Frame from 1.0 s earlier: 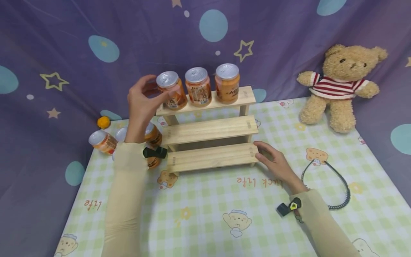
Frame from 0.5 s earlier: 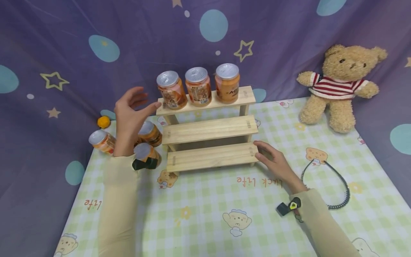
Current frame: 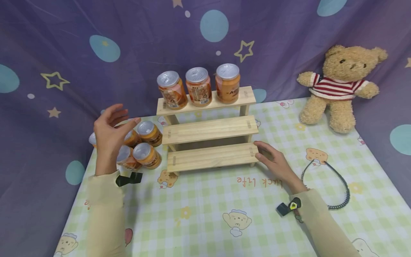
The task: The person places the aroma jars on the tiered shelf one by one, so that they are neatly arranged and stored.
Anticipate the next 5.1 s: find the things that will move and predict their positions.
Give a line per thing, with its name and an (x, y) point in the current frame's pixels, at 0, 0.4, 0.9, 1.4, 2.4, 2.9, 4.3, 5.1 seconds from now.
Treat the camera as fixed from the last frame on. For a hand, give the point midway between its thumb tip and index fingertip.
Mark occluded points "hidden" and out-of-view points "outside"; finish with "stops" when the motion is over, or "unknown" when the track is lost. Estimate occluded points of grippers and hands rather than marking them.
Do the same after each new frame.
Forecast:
orange aroma jar with foil lid: (129, 158) (129, 158) (129, 158) (129, 158) (127, 158) (123, 159) (108, 150) (112, 137)
left hand: (127, 111) (115, 127) (112, 142) (118, 152) (119, 154) (116, 155) (98, 147) (102, 131)

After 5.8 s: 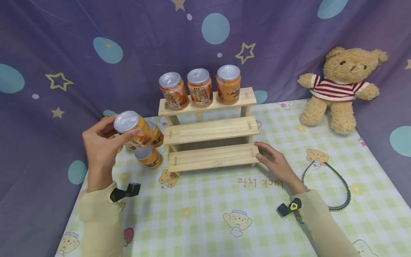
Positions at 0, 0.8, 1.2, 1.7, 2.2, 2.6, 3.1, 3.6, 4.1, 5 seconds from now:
orange aroma jar with foil lid: (134, 131) (160, 125) (175, 122) (191, 121) (208, 121) (221, 119) (230, 118) stops
left hand: (126, 123) (153, 117) (169, 115) (187, 115) (206, 115) (219, 112) (229, 111) (232, 111) (229, 111) (190, 120)

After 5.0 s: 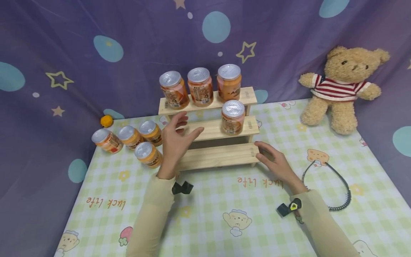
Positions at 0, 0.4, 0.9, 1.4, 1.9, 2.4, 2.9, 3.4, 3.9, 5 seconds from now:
orange aroma jar with foil lid: (148, 155) (148, 155) (148, 155) (148, 155) (148, 154) (148, 155) (147, 155) (142, 151) (141, 146) (160, 132)
left hand: (190, 120) (171, 125) (146, 135) (138, 144) (140, 151) (141, 151) (138, 151) (134, 147) (132, 141) (151, 127)

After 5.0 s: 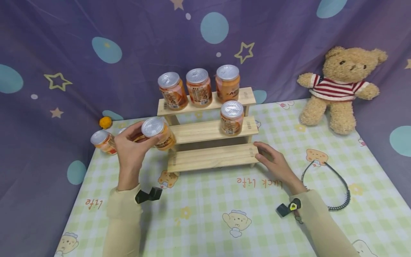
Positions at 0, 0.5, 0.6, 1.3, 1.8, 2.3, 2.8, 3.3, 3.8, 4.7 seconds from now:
orange aroma jar with foil lid: (159, 133) (173, 130) (177, 129) (195, 124) (202, 122) stops
left hand: (150, 128) (165, 123) (169, 122) (189, 117) (198, 115) (200, 114) (188, 115) (154, 119) (122, 126) (92, 131)

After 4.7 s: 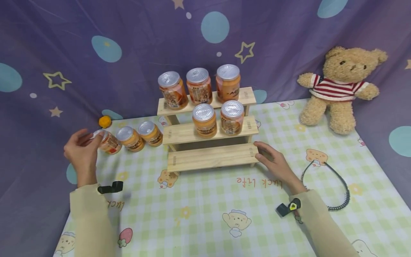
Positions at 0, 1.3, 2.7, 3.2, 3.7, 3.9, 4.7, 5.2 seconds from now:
orange aroma jar with foil lid: (108, 143) (106, 142) (95, 142) (93, 137) (101, 133) (106, 132) (136, 127) (153, 127)
left hand: (91, 130) (97, 136) (84, 136) (84, 131) (93, 126) (98, 126) (127, 121) (146, 119)

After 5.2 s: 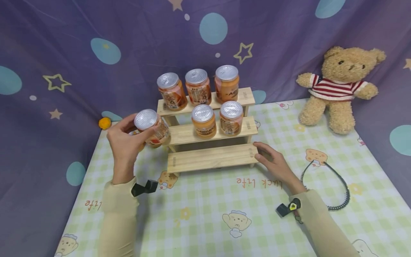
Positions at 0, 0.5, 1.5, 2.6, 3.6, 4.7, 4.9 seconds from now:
orange aroma jar with foil lid: (152, 128) (169, 125) (178, 125) stops
left hand: (145, 120) (163, 118) (173, 118) (127, 116) (118, 131) (122, 135) (120, 136)

